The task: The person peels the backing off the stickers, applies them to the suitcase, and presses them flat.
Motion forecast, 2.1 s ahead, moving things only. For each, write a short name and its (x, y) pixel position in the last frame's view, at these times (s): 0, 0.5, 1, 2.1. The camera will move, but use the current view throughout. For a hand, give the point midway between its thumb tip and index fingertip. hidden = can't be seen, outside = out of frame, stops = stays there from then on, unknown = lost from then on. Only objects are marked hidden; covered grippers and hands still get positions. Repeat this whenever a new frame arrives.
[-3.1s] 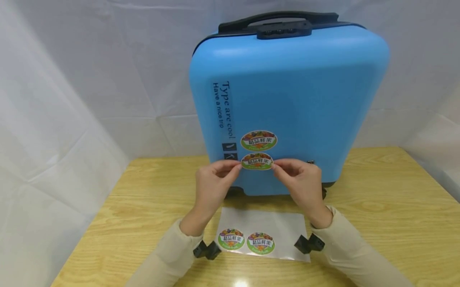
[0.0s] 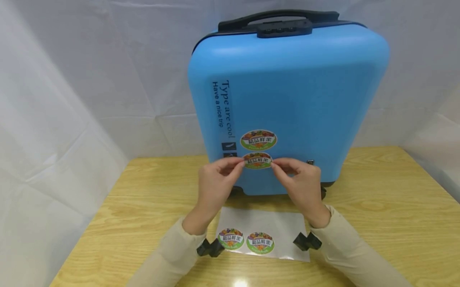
left hand: (238, 162) (242, 160) (246, 159) (255, 157)

